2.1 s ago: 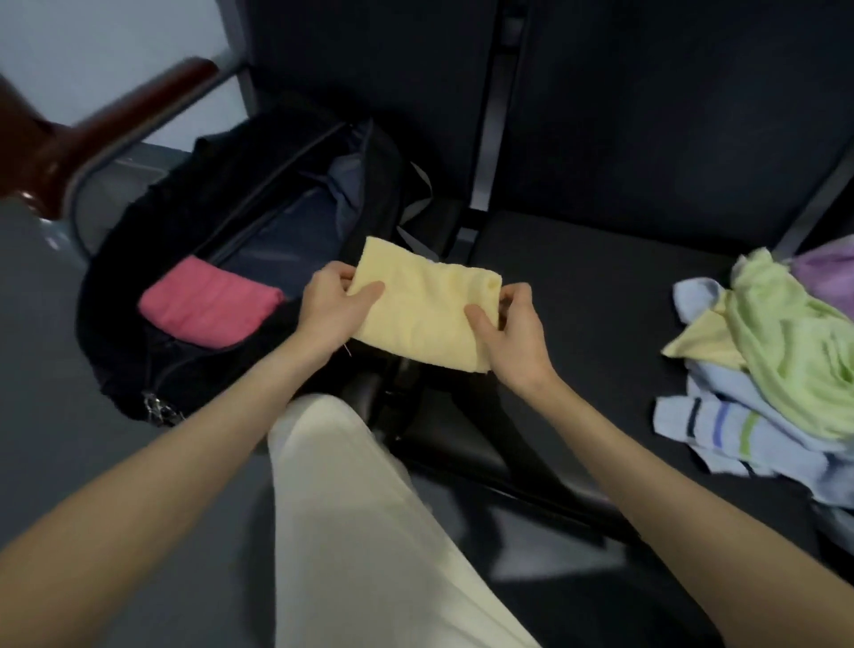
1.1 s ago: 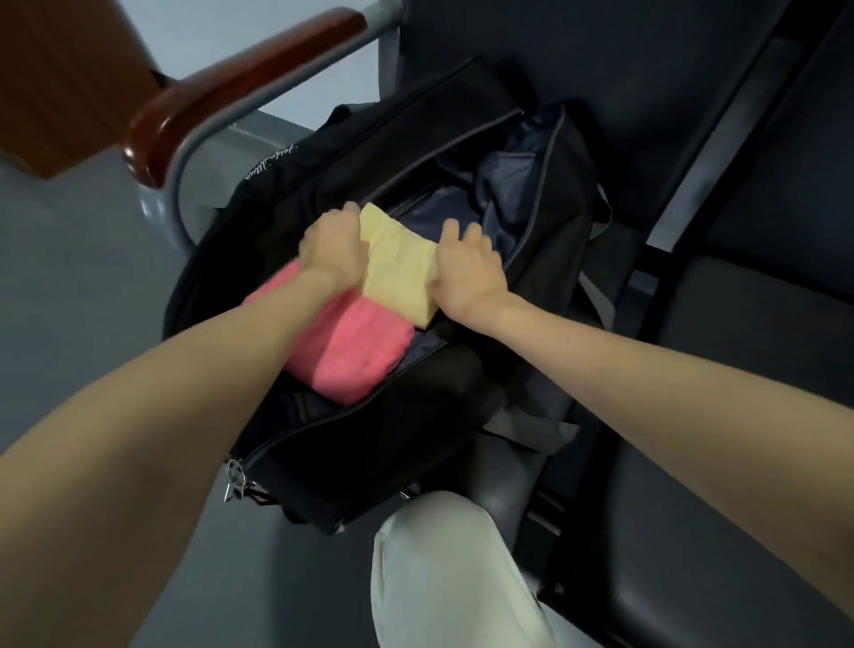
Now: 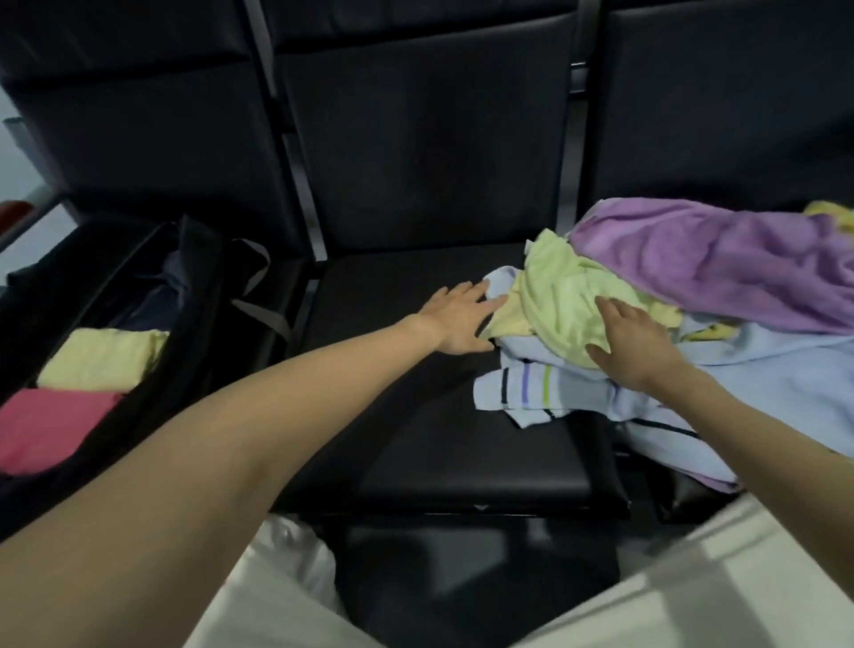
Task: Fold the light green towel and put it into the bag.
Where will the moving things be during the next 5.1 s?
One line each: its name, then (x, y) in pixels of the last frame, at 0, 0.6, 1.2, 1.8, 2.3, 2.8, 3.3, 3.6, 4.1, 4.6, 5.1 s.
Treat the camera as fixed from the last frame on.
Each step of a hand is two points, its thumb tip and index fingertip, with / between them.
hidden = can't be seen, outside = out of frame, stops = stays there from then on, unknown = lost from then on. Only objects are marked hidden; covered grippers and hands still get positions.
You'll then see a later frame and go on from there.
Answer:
light green towel: (571, 299) (584, 294) (509, 321) (409, 399) (412, 431) (426, 422) (408, 421) (402, 425) (400, 421) (415, 422) (413, 425)
left hand: (492, 342)/(504, 291) (544, 324)/(543, 325) (436, 309)/(438, 314) (343, 343)/(344, 350) (335, 414)/(346, 399) (389, 367)/(384, 373) (346, 447)/(338, 439) (347, 489)/(342, 483) (364, 355)/(366, 353) (405, 348)/(404, 347) (409, 365)/(410, 358)
right hand: (587, 345)/(601, 294) (574, 372)/(574, 338) (517, 358)/(519, 354) (500, 351)/(496, 353) (464, 429)/(462, 401) (501, 403)/(507, 403) (492, 457)/(482, 448) (440, 448)/(459, 447) (404, 404)/(411, 389) (438, 368)/(438, 371) (430, 363)/(433, 334)

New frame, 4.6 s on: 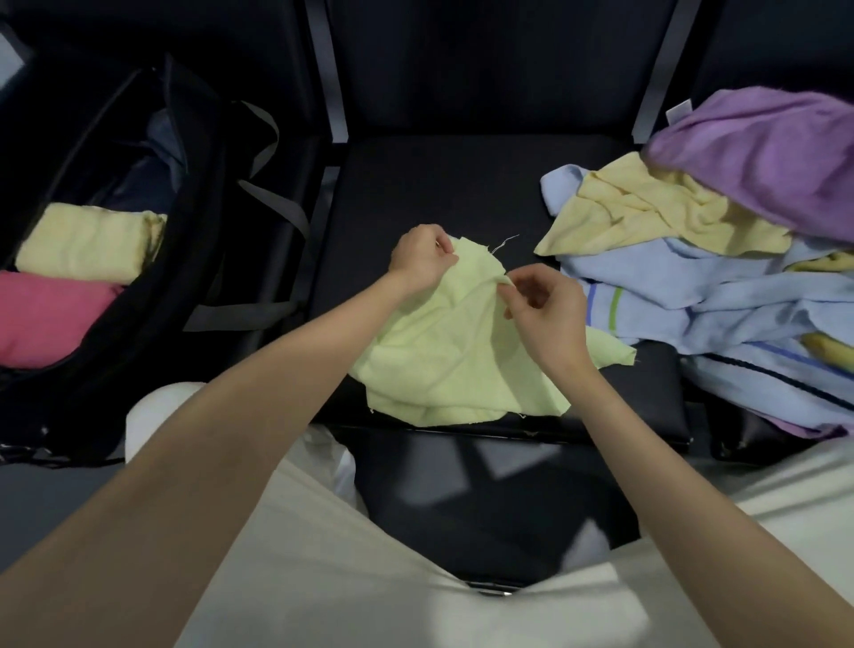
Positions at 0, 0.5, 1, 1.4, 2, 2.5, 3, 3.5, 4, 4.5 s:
light green towel: (456, 341) (462, 344) (469, 334) (466, 290) (506, 293) (492, 249) (468, 137) (451, 194) (435, 309) (432, 300)
left hand: (451, 257)/(450, 255) (467, 277)/(469, 269) (430, 295)/(435, 291) (364, 207)/(363, 210) (313, 251)/(309, 247) outside outside (230, 177)/(265, 177) (301, 403)/(307, 414) (517, 407)/(505, 376)
right hand: (502, 284)/(503, 287) (494, 276)/(501, 241) (524, 245)/(517, 239) (586, 179)/(588, 169) (701, 197)/(694, 195) outside outside (657, 157)/(650, 167) (556, 371)/(564, 381) (557, 381)/(561, 370)

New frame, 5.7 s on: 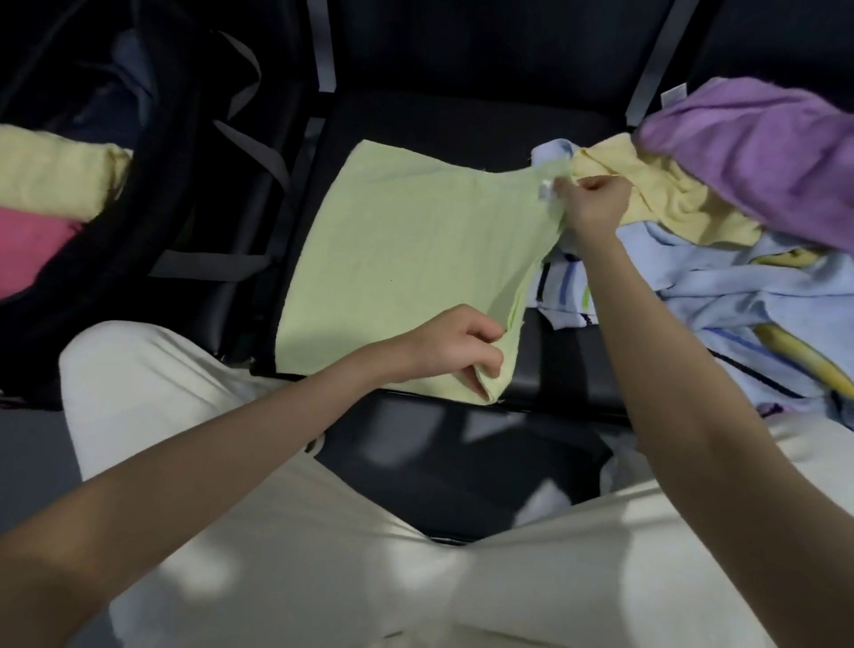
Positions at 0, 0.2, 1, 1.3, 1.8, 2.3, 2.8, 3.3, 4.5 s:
light green towel: (414, 261) (437, 263) (393, 282) (398, 270) (403, 276) (411, 278) (414, 249) (418, 246) (432, 310)
left hand: (494, 366)/(478, 335) (481, 359)/(461, 353) (310, 334)/(290, 338) (312, 329)/(296, 335) (333, 359)/(299, 351) (330, 311)/(307, 294) (353, 249)/(337, 228) (356, 313)/(373, 271) (389, 302)/(354, 279)
right hand: (556, 187)/(581, 197) (570, 159)/(592, 173) (384, 173)/(391, 178) (438, 312)/(466, 308) (427, 358)/(442, 369) (467, 353)/(461, 359) (463, 260)/(472, 254) (469, 322)/(458, 272) (470, 297)/(505, 298)

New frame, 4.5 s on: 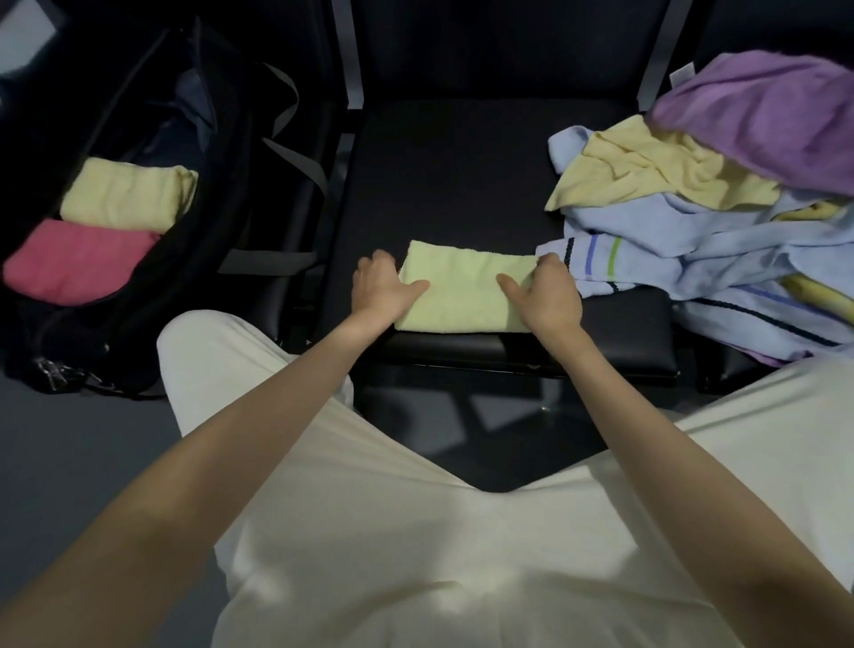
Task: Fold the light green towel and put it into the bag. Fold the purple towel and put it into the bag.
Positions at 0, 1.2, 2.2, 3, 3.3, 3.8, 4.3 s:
light green towel: (466, 289) (146, 135) (153, 133) stops
purple towel: (766, 118) (766, 118) (766, 118) (766, 118) (766, 118) (802, 154) (825, 150)
left hand: (426, 282)/(393, 265) (88, 126)/(78, 128) (109, 129)/(91, 103) (397, 166)/(381, 104) (571, 188)/(579, 126) (740, 177)/(761, 142) (788, 96)/(787, 106)
right hand: (501, 272)/(534, 273) (171, 121)/(187, 110) (180, 121)/(157, 76) (543, 175)/(561, 142) (711, 217)/(730, 182) outside (853, 149)/outside

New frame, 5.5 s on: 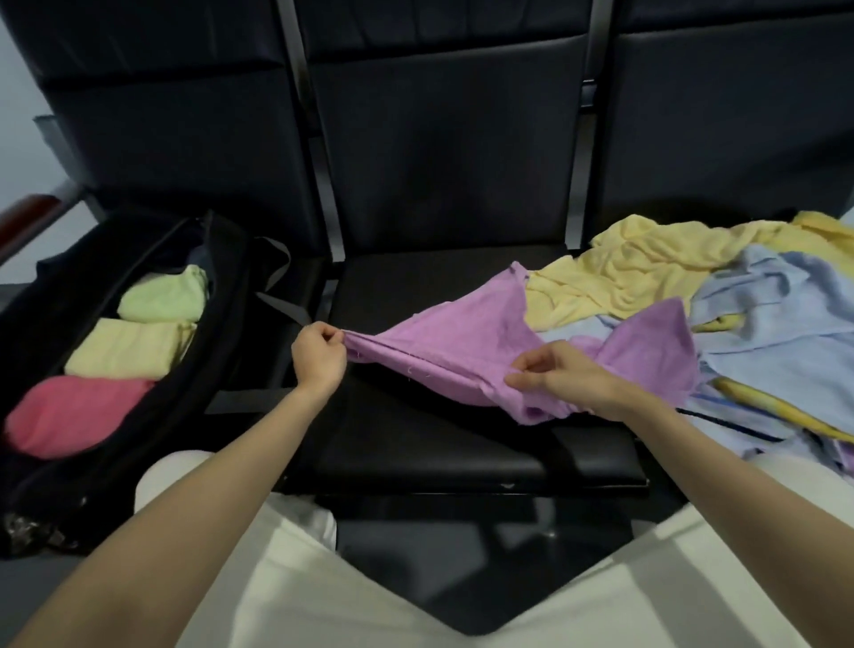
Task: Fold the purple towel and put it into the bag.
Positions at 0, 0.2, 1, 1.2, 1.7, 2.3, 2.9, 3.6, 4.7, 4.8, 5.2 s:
purple towel: (500, 350) (497, 352) (506, 342) (493, 338) (476, 361) (457, 352) (478, 348) (500, 363) stops
left hand: (335, 333)/(340, 336) (340, 361)/(346, 363) (397, 353)/(395, 362) (358, 331)/(361, 333) (310, 382)/(315, 395) (340, 361)/(347, 362) (420, 292)/(412, 298) (447, 368)/(431, 350) (485, 361)/(475, 341) (486, 360)/(474, 342) (442, 373)/(434, 353)
right hand: (505, 377)/(513, 386) (537, 349)/(530, 338) (568, 328)/(567, 335) (567, 299)/(565, 306) (579, 402)/(575, 395) (484, 349)/(471, 333) (470, 396)/(470, 394) (497, 416)/(494, 411) (507, 379)/(519, 348) (507, 378)/(509, 344) (513, 377)/(511, 365)

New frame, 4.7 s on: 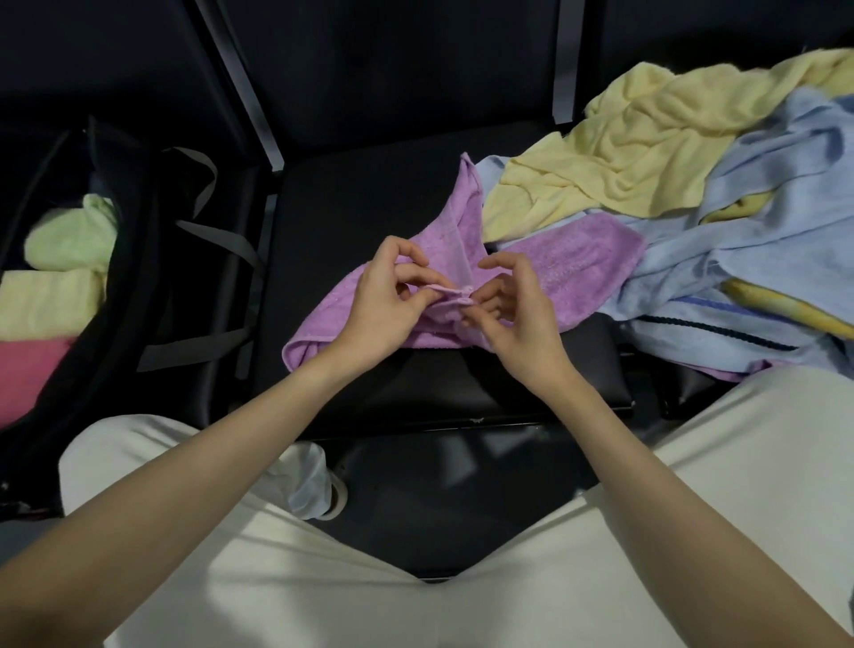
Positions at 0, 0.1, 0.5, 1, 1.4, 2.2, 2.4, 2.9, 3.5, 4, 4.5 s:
purple towel: (467, 278) (465, 277) (462, 281) (443, 291) (428, 272) (373, 255) (320, 101) (373, 221) (383, 313) (375, 298) (376, 290)
left hand: (438, 288)/(424, 265) (440, 287)/(423, 266) (390, 306)/(379, 283) (306, 367)/(301, 372) (201, 262)/(200, 273) outside outside (134, 219)/(169, 211) (264, 417)/(270, 402) (490, 363)/(480, 338) (473, 329)/(463, 330)
right hand: (465, 309)/(478, 269) (466, 307)/(466, 266) (475, 304)/(471, 290) (473, 281)/(467, 273) (596, 115)/(579, 108) outside outside (556, 179)/(546, 176) (512, 354)/(517, 350) (514, 334)/(520, 321) (509, 188)/(517, 186)

